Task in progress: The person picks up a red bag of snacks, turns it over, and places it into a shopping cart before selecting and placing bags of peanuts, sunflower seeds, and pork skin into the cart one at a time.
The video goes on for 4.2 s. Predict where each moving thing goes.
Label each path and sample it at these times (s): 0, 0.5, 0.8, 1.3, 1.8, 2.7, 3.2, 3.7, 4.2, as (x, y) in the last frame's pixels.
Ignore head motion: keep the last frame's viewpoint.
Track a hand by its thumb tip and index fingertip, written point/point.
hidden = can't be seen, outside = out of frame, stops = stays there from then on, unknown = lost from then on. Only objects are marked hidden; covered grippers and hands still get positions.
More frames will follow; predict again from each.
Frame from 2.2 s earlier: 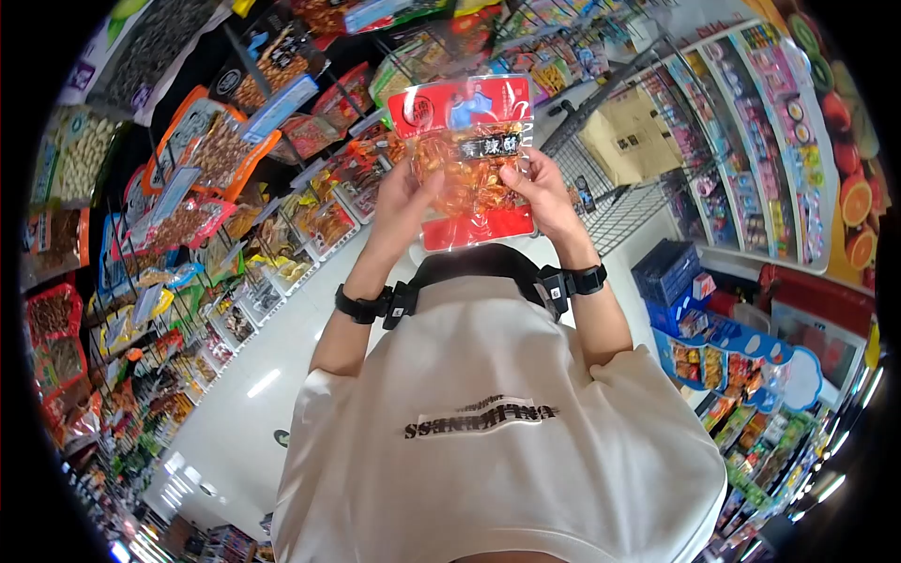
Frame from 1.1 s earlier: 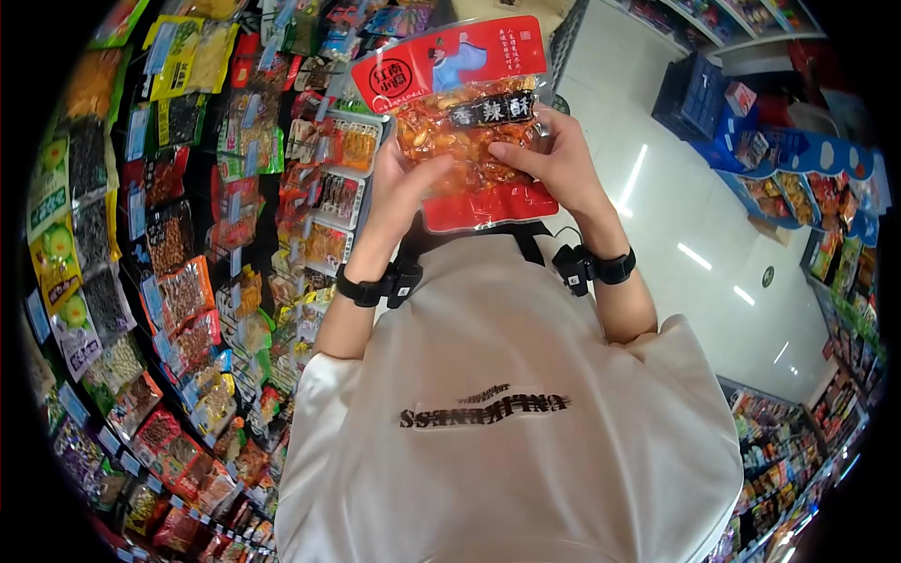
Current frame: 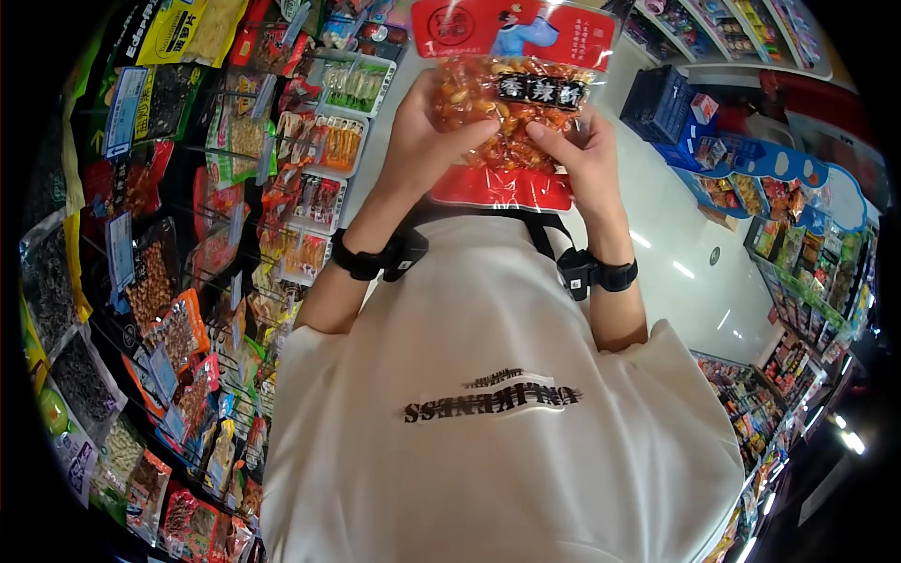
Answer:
red bag of spicy crisp snacks: (510, 101) (572, 83) (639, 83) (669, 84) (661, 65) (522, 112) (501, 138) stops
wire shopping cart: (533, 24) (533, 24) (533, 24) (533, 24) (533, 24) (533, 24) (523, 82) (540, 51) (523, 40)
left hand: (494, 122)/(474, 70) (565, 92)/(526, 43) (631, 86)/(604, 46) (664, 89)/(644, 56) (654, 64)/(635, 32) (514, 115)/(502, 92) (511, 137)/(507, 133) (469, 142)/(463, 142) (453, 156)/(453, 137)
right hand: (534, 127)/(536, 103) (592, 103)/(593, 86) (655, 104)/(653, 87) (684, 104)/(680, 91) (673, 83)/(673, 67) (527, 133)/(542, 128) (517, 148)/(513, 146) (521, 159)/(522, 156) (524, 179)/(528, 161)

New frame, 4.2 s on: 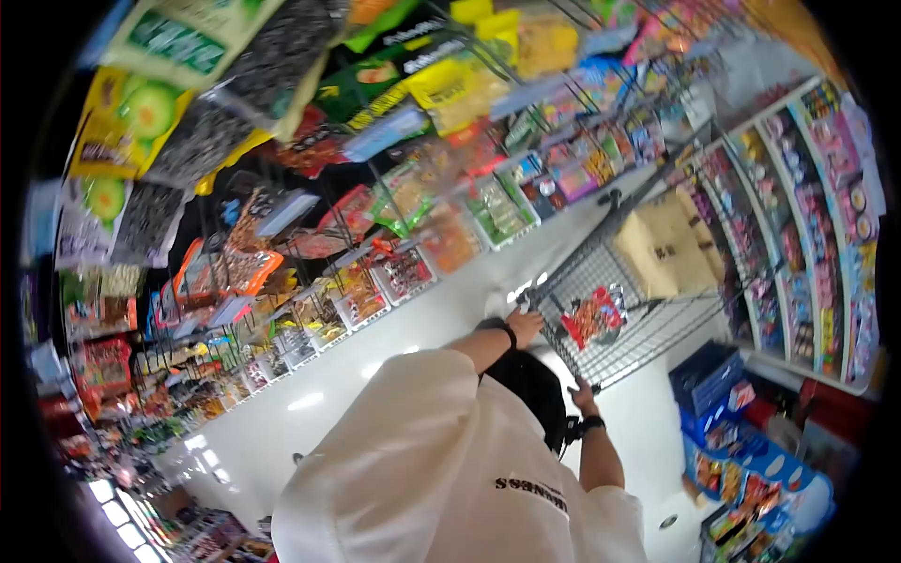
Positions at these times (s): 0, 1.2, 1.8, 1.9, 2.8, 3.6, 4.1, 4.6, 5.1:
orange-edged bag of peanuts: (229, 274) (229, 274) (229, 274) (229, 274) (229, 274) (228, 264) (238, 262) stops
wire shopping cart: (641, 281) (610, 318) (573, 348) (565, 359) (557, 368) (567, 356) stops
left hand: (530, 339)/(541, 325) (490, 385)/(502, 363) (447, 401)/(460, 380) (441, 410)/(453, 388) (406, 436)/(411, 430) (221, 348)/(206, 323) (206, 319)/(192, 302) (209, 308)/(190, 288) (205, 308)/(194, 291)
right hand: (563, 387)/(576, 375) (523, 423)/(549, 405) (471, 444)/(505, 433) (464, 448)/(496, 439) (452, 464)/(475, 454) (224, 332)/(223, 318) (225, 301)/(221, 269) (226, 282)/(231, 267) (231, 284)/(234, 274)

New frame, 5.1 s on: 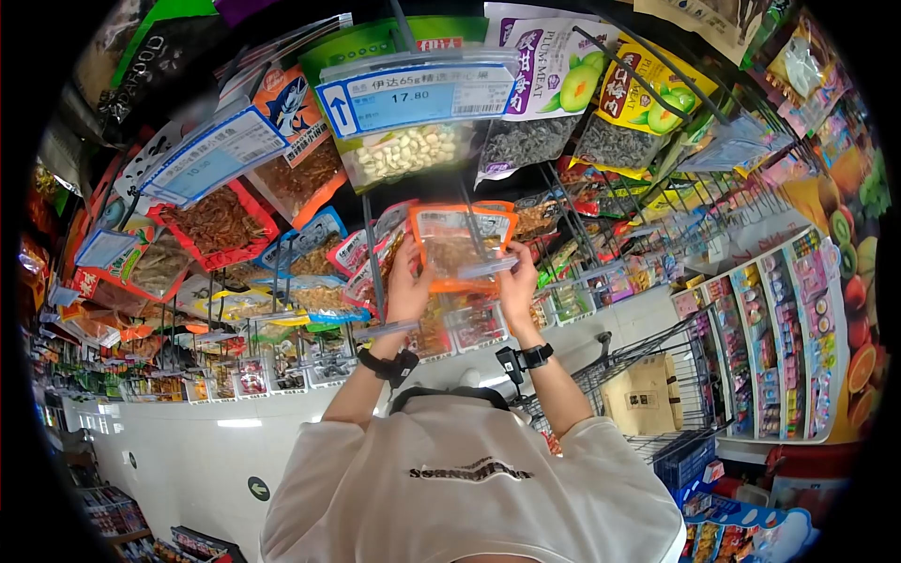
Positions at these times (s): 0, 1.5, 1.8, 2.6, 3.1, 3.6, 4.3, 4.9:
orange-edged bag of peanuts: (462, 246) (465, 369) (478, 383) (550, 516) (557, 519) (559, 472) (564, 456) (561, 433)
left hand: (431, 265)/(415, 240) (431, 378)/(438, 366) (444, 395)/(451, 381) (549, 537)/(554, 528) (571, 534)/(577, 524) (570, 466)/(570, 459) (576, 451)/(573, 442) (571, 429)/(572, 418)
right hand: (500, 255)/(507, 248) (496, 356)/(493, 356) (485, 401)/(487, 387) (564, 554)/(571, 539) (573, 542)/(570, 532) (564, 493)/(564, 486) (573, 473)/(574, 477) (571, 460)/(573, 457)

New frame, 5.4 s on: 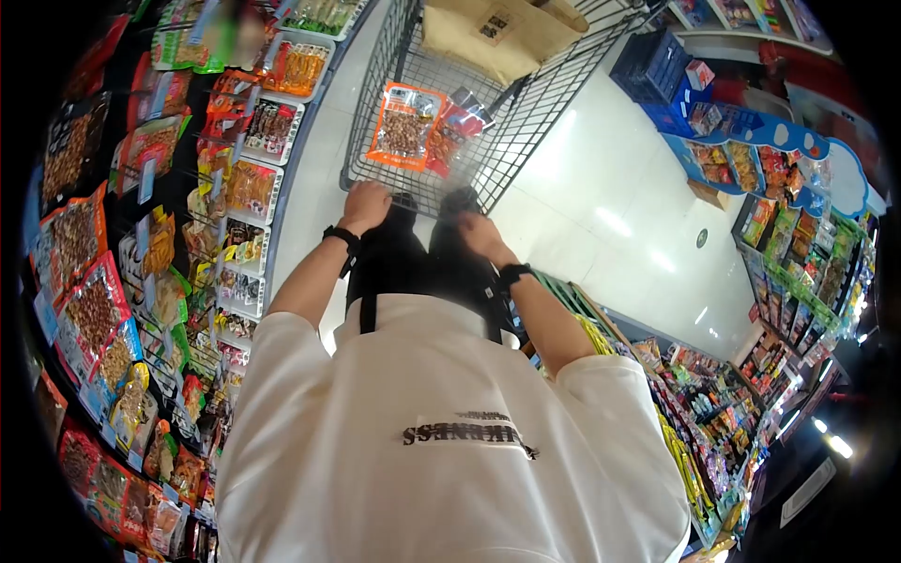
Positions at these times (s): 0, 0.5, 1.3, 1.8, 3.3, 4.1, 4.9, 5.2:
pink-edged bag of peanuts: (93, 312) (93, 312) (93, 312) (93, 312) (116, 330) (207, 358) (410, 353) (501, 330)
wire shopping cart: (465, 91) (471, 64) (482, 51) (486, 42) stops
left hand: (388, 201)/(385, 198) (359, 214)/(359, 214) (327, 348)/(330, 344) (206, 363)/(204, 355) (121, 376)/(115, 366) (209, 391)/(197, 375) (380, 396)/(384, 360) (480, 367)/(482, 335)
right hand: (460, 225)/(459, 215) (472, 242)/(474, 216) (466, 224)/(469, 225) (275, 231)/(273, 225) (101, 311)/(106, 303) (203, 366)/(203, 353) (434, 378)/(418, 338) (527, 366)/(520, 338)

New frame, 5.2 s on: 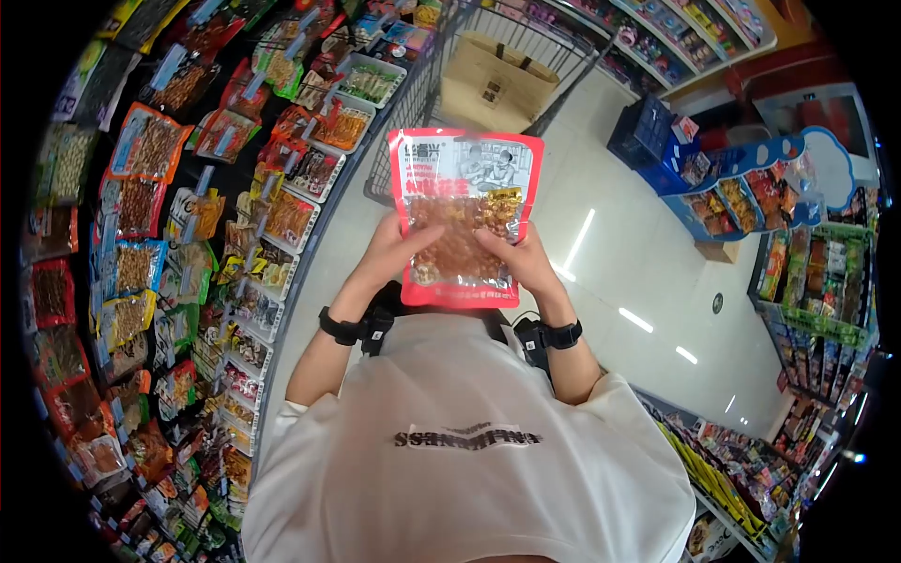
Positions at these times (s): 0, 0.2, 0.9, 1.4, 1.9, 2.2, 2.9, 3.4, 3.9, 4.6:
pink-edged bag of peanuts: (462, 218) (481, 219) (442, 168) (415, 149) (424, 135) (439, 133) (451, 133) (457, 134) (461, 119) (474, 123)
left hand: (438, 230)/(443, 211) (469, 221)/(470, 200) (420, 170)/(429, 154) (390, 149)/(398, 130) (399, 129)/(405, 115) (417, 125)/(423, 109) (437, 119)/(435, 105) (430, 116)/(434, 106) (408, 112)/(425, 96) (412, 124)/(428, 106)
right hand: (480, 232)/(474, 212) (497, 238)/(492, 223) (438, 189)/(445, 181) (406, 171)/(412, 165) (421, 149)/(425, 147) (439, 144)/(442, 141) (453, 141)/(452, 137) (478, 126)/(478, 120) (486, 119)/(487, 99) (499, 129)/(503, 103)

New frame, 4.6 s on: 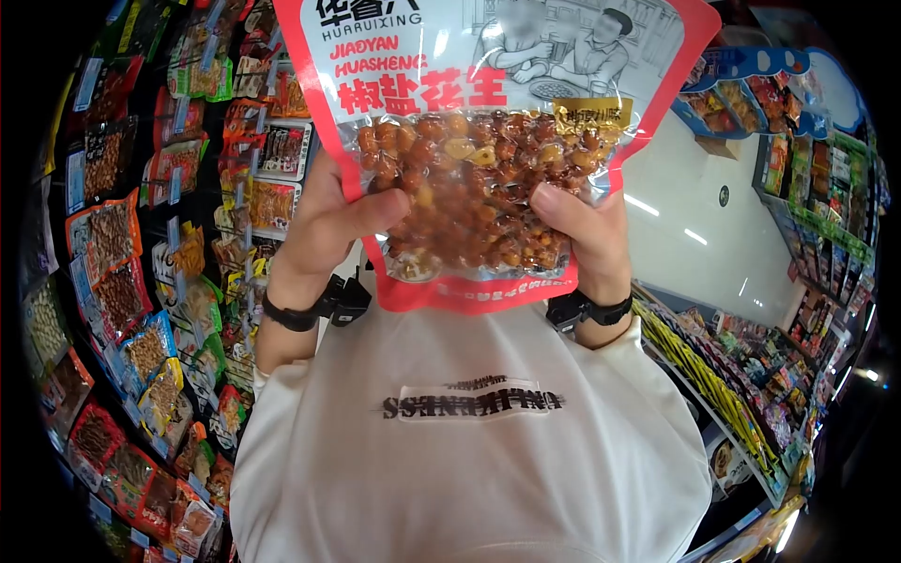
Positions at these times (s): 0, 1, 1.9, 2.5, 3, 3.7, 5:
pink-edged bag of peanuts: (481, 148) (481, 145) (475, 164) (473, 152) (439, 161) (406, 122) (390, 131)
wire shopping cart: (429, 31) (429, 31) (429, 31) (429, 31) (429, 31) (429, 31) (380, 74)
left hand: (402, 197)/(411, 141) (442, 149)/(383, 56) (438, 175)/(428, 94) (446, 162)/(431, 89) (423, 167)/(405, 143) (395, 142)/(378, 124) (401, 182)/(390, 173)
right hand: (534, 193)/(525, 124) (494, 196)/(500, 172) (491, 217)/(490, 188) (494, 182)/(490, 164) (457, 157)/(450, 158) (424, 131)/(431, 126) (414, 187)/(413, 177)

